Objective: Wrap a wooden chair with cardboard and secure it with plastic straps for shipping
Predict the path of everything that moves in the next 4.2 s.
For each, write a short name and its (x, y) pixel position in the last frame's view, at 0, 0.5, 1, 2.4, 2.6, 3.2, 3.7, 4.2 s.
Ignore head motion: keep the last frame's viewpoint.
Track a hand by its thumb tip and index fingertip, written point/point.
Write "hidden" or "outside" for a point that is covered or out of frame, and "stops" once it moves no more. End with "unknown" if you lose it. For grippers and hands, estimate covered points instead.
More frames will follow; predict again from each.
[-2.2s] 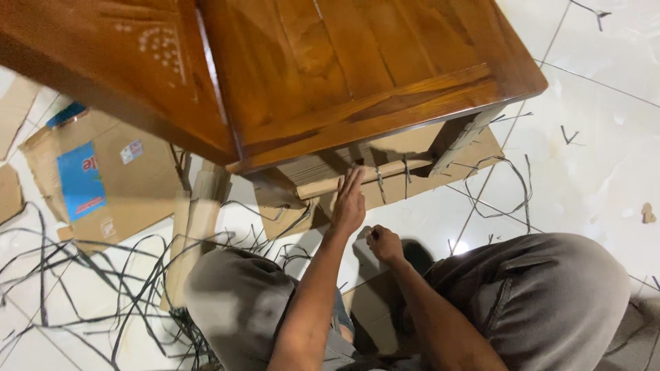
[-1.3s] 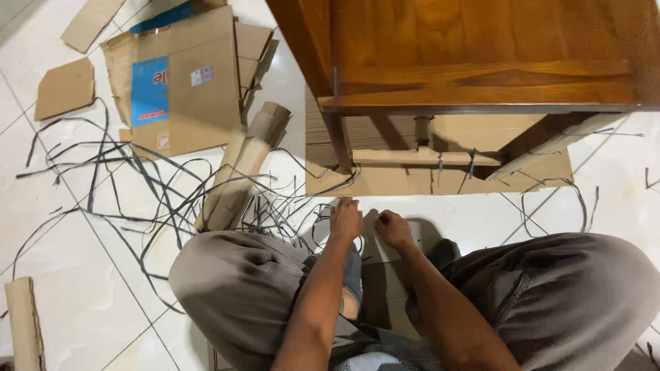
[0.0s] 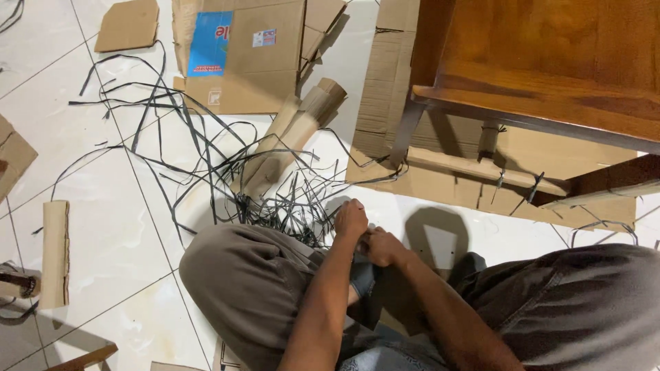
black plastic strap: hidden hidden (326, 176) (382, 186) (383, 188) (435, 182) (499, 215) (532, 241)
left hand: (358, 211)/(361, 210) (330, 203)/(319, 193) (329, 175)/(324, 170) (377, 194)/(381, 176) (380, 198)/(379, 183) (390, 193)/(393, 203) (491, 219)/(487, 231) (550, 198)/(551, 204)
right hand: (364, 252)/(362, 245) (357, 237)/(359, 233) (373, 216)/(373, 216) (386, 193)/(383, 195) (389, 193)/(386, 194) (491, 184)/(489, 185) (526, 210)/(510, 204) (535, 246)/(510, 266)

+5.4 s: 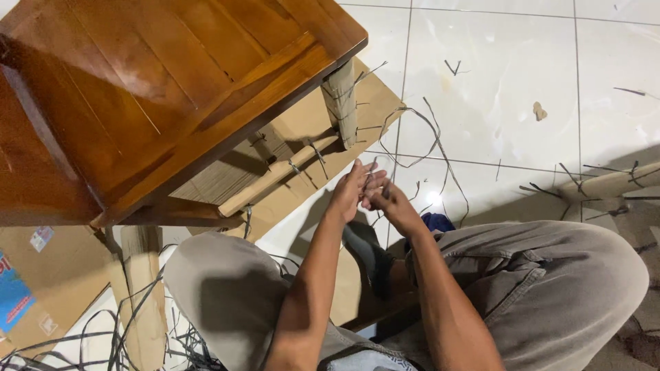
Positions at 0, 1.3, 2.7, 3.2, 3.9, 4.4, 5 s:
black plastic strap: (373, 181) (315, 190) (310, 195) (313, 189) (294, 190) (282, 195) (291, 187)
left hand: (358, 159)/(376, 163) (279, 154)/(292, 161) (279, 165)/(290, 164) (291, 165)/(298, 160) (286, 177)/(296, 181) (281, 188)/(284, 187) (273, 184)/(269, 172)
right hand: (369, 194)/(368, 187) (392, 182)/(391, 169) (369, 190)/(364, 195) (336, 211)/(335, 205) (311, 193)/(308, 201) (287, 199)/(287, 203) (311, 197)/(305, 203)

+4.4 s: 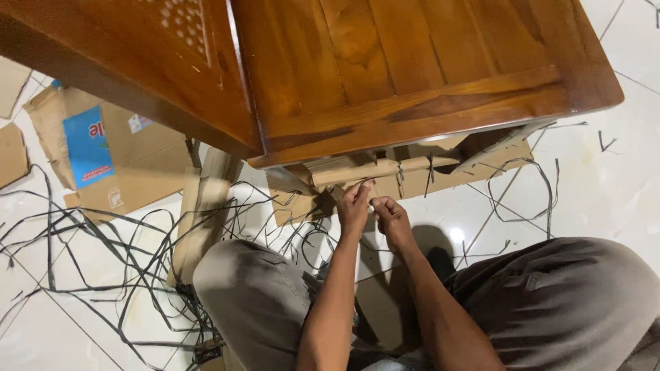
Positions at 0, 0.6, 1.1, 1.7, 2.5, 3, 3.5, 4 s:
black plastic strap: (369, 194) (377, 187) (365, 182) (366, 179) (363, 175) (366, 169) (363, 169) (369, 162)
left hand: (371, 186)/(371, 185) (363, 178)/(364, 165) (362, 179)/(363, 171) (362, 164)/(362, 170) (360, 170)/(358, 161) (359, 168)/(359, 162) (364, 171)/(367, 172) (356, 162)/(356, 177)
right hand: (375, 201)/(372, 204) (390, 205)/(381, 208) (372, 179)/(372, 185) (368, 170)/(368, 186) (365, 176)/(364, 183) (369, 173)/(370, 176) (370, 147)/(372, 150) (388, 160)/(383, 166)

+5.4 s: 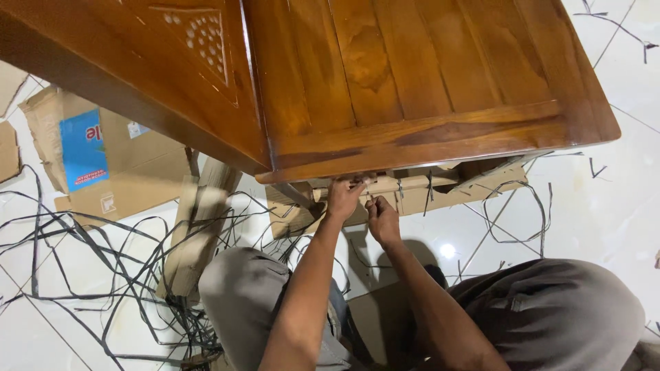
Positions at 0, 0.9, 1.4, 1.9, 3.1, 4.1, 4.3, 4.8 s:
left hand: (358, 186)/(358, 181) (368, 193)/(372, 186) (370, 196)/(375, 190) (369, 195)/(373, 191) (369, 191)/(370, 189) (361, 181)/(360, 185) (360, 185)/(362, 186) (367, 191)/(364, 199)
right hand: (370, 204)/(368, 210) (369, 207)/(369, 202) (371, 202)/(371, 203) (379, 198)/(385, 201) (376, 199)/(375, 203) (375, 208)/(373, 211) (372, 210)/(370, 212) (373, 196)/(372, 198)

